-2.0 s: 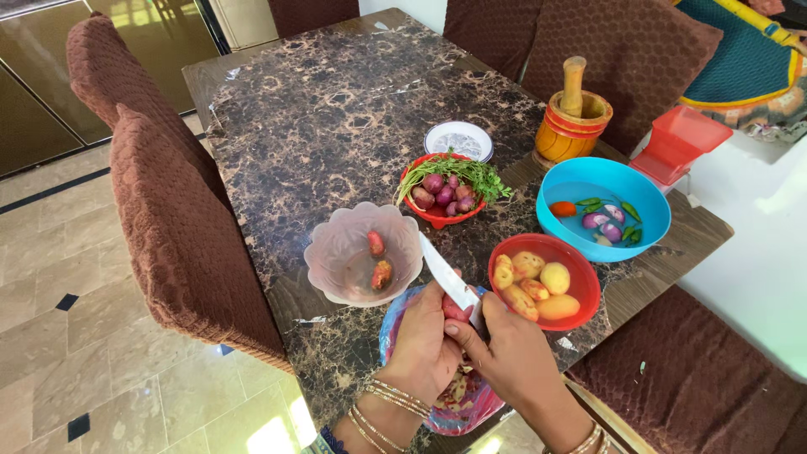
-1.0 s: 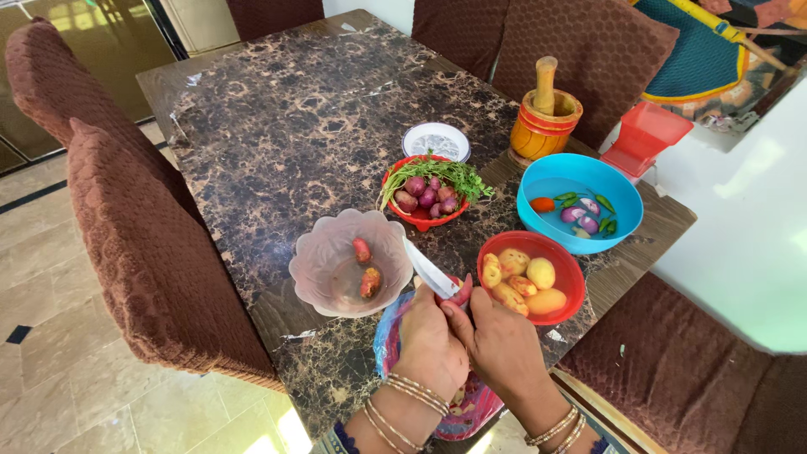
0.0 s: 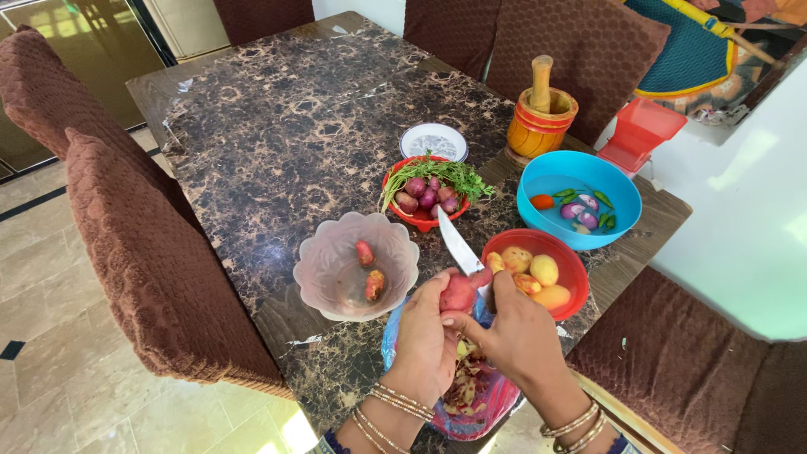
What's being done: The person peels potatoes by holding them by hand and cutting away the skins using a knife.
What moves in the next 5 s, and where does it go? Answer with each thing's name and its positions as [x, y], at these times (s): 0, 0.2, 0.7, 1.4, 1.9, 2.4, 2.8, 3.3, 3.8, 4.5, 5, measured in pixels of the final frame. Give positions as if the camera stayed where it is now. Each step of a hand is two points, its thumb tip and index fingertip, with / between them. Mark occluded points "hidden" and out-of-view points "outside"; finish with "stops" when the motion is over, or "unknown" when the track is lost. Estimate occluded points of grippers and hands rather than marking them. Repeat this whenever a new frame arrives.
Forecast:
kitchen knife: [467, 259] [474, 260] [467, 264] [453, 285] [472, 282] [468, 290] [470, 288] [464, 283] [471, 284] [473, 283] [463, 287]
red-skinned potato: [456, 295] [461, 297] [461, 298] [467, 297] [469, 316] [468, 314] [463, 308] [460, 310] [457, 316] [463, 307] [455, 304]
left hand: [439, 274]/[456, 272] [444, 279]/[459, 276] [444, 278]/[462, 273] [443, 283]/[463, 281] [460, 286]/[471, 288] [452, 288]/[462, 284] [445, 292]/[454, 288] [443, 296]/[445, 291] [455, 285]/[469, 290] [450, 278]/[467, 282] [431, 281]/[447, 281]
right hand: [446, 320]/[495, 301] [447, 319]/[488, 300] [451, 320]/[490, 298] [459, 317]/[484, 319] [462, 334]/[486, 302] [468, 326]/[498, 320] [463, 326]/[496, 310] [469, 312]/[501, 317] [480, 309]/[482, 310] [453, 333]/[496, 317] [458, 323]/[491, 320]

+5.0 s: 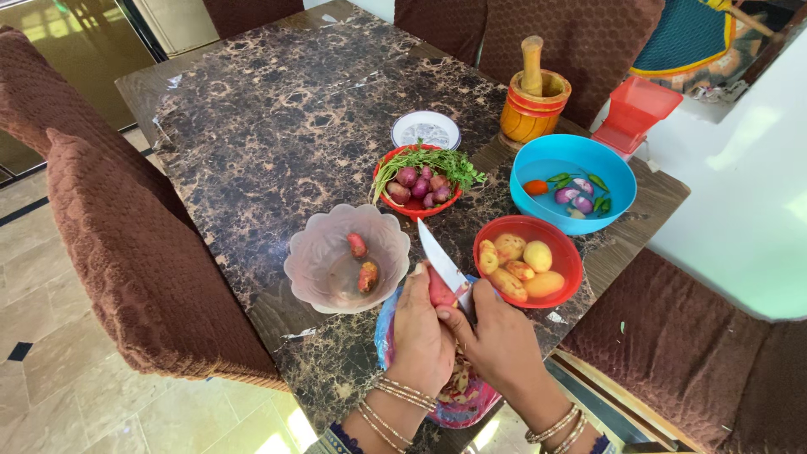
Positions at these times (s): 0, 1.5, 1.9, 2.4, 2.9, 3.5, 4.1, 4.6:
red-skinned potato: [441, 291] [456, 286] [452, 286] [450, 299] [448, 290] [457, 287] [445, 289] [441, 289]
left hand: [417, 269]/[433, 268] [438, 273]/[451, 265] [432, 266]/[440, 260] [442, 272]/[454, 276] [435, 265]/[450, 264] [430, 270]/[453, 265] [424, 284]/[432, 267] [424, 292]/[437, 288]
right hand: [444, 311]/[477, 306] [456, 299]/[493, 293] [461, 285]/[489, 292] [434, 327]/[476, 316] [440, 314]/[475, 305] [446, 308]/[478, 299] [460, 298]/[483, 307] [442, 305]/[480, 308]

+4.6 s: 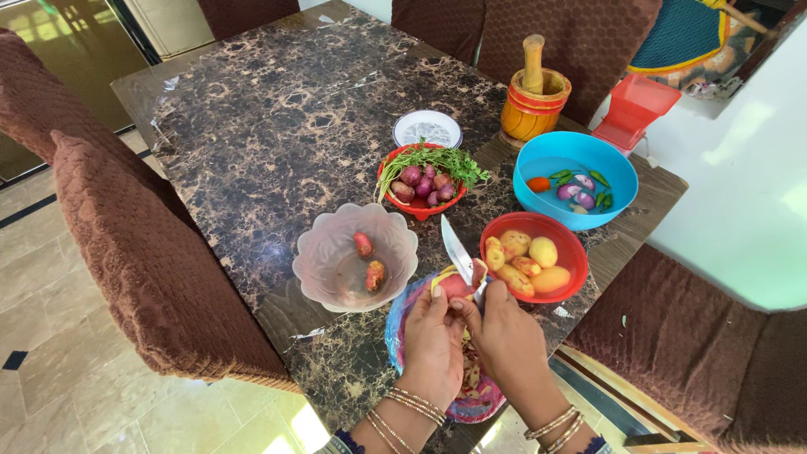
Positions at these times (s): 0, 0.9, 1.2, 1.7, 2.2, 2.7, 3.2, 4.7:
kitchen knife: [463, 264] [458, 285] [464, 273] [453, 328] [461, 293] [452, 295] [464, 283] [424, 299]
red-skinned potato: [454, 286] [462, 311] [467, 297] [449, 343] [448, 323] [451, 320] [464, 310] [426, 333]
left hand: [437, 289]/[450, 285] [463, 282]/[480, 291] [446, 279]/[468, 273] [437, 316]/[452, 315] [437, 296]/[458, 303] [441, 294]/[460, 295] [452, 288]/[470, 286] [414, 310]/[435, 309]
right hand: [456, 301]/[493, 304] [461, 320]/[480, 302] [457, 316]/[491, 319] [475, 332]/[468, 374] [436, 354]/[479, 327] [443, 342]/[480, 307] [459, 333]/[496, 309] [413, 356]/[449, 325]

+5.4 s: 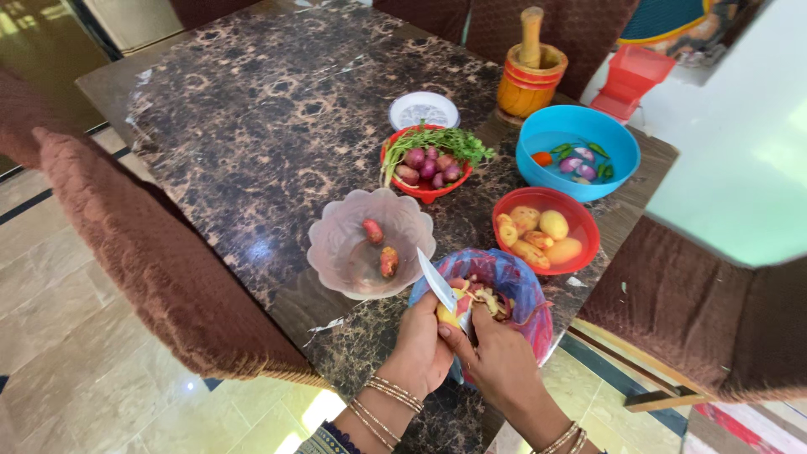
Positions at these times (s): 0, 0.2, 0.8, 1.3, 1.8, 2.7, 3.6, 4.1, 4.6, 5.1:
kitchen knife: [445, 296] [448, 297] [483, 278] [483, 273] [485, 270] [485, 244] [474, 259] [468, 267] [478, 262] [472, 268]
red-skinned potato: [450, 311] [451, 317] [464, 301] [484, 302] [491, 290] [489, 288] [482, 285] [474, 289] [487, 292] [477, 287]
left hand: [440, 286]/[460, 286] [438, 290]/[456, 285] [452, 275]/[458, 276] [472, 273]/[482, 269] [478, 262]/[482, 264] [485, 264]/[497, 268] [469, 261]/[485, 266] [455, 267]/[470, 264] [479, 267]/[492, 273] [457, 267]/[468, 264]
right hand: [444, 328]/[474, 317] [452, 327]/[478, 334] [495, 291]/[498, 338] [476, 323]/[514, 296] [496, 304]/[525, 290] [496, 294]/[510, 269] [480, 300]/[511, 285] [477, 302]/[505, 289] [476, 310]/[507, 291] [482, 292]/[507, 289]

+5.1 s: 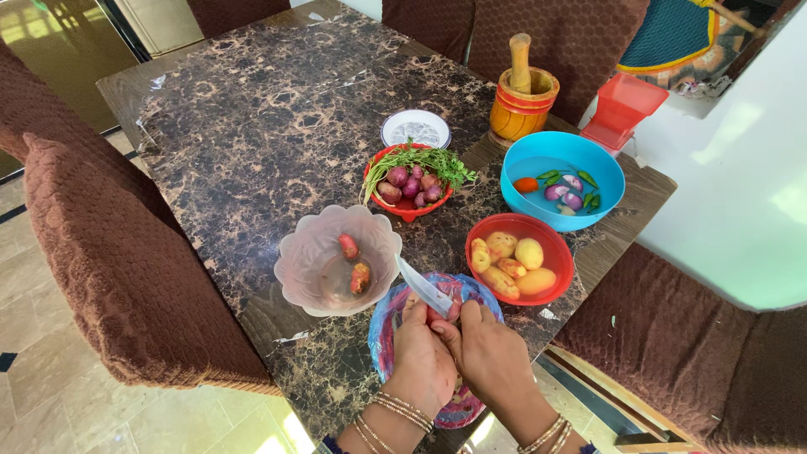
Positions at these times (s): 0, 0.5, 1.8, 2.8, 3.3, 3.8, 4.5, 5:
kitchen knife: [432, 296] [428, 298] [436, 282] [427, 299] [453, 302] [441, 288] stops
red-skinned potato: [439, 317] [436, 319] [437, 304] [440, 313] [424, 328] [433, 321] [441, 307] [439, 311]
right hand: [438, 323]/[467, 322] [437, 324]/[466, 321] [446, 312]/[475, 313] [438, 327]/[464, 320] [448, 337]/[452, 324] [424, 345]/[455, 316] [443, 321]/[467, 308] [433, 332]/[467, 315]

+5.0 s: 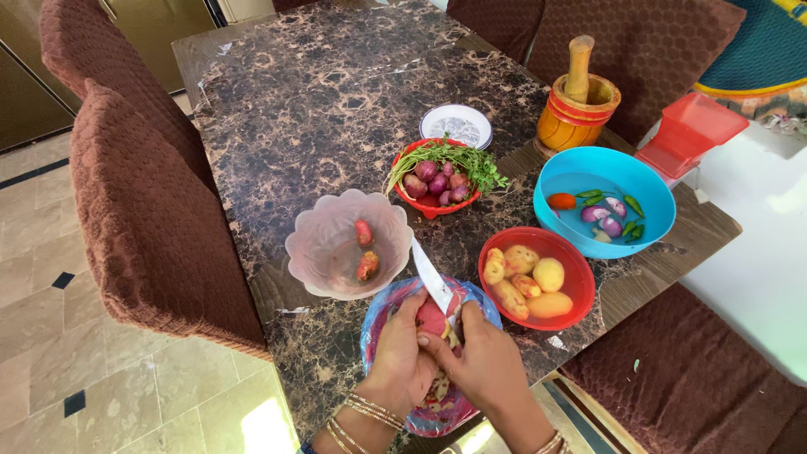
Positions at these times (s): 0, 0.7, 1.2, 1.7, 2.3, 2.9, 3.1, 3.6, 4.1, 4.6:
kitchen knife: [438, 289] [408, 308] [447, 297] [429, 294] [420, 298] [416, 302] [405, 313] [431, 289] [421, 294] [414, 297]
left hand: [423, 290]/[445, 293] [400, 300]/[418, 292] [417, 299]/[436, 302] [422, 300]/[437, 300] [408, 288]/[430, 292] [409, 291]/[428, 287] [401, 293]/[418, 290] [410, 298]/[431, 298] [418, 303]/[434, 305] [411, 292]/[433, 296]
right hand: [421, 337]/[463, 328] [419, 335]/[438, 330] [417, 352]/[446, 328] [409, 351]/[447, 327] [420, 334]/[452, 324] [422, 333]/[446, 335] [417, 344]/[433, 345] [404, 352]/[446, 328] [405, 349]/[447, 324] [413, 334]/[439, 319]

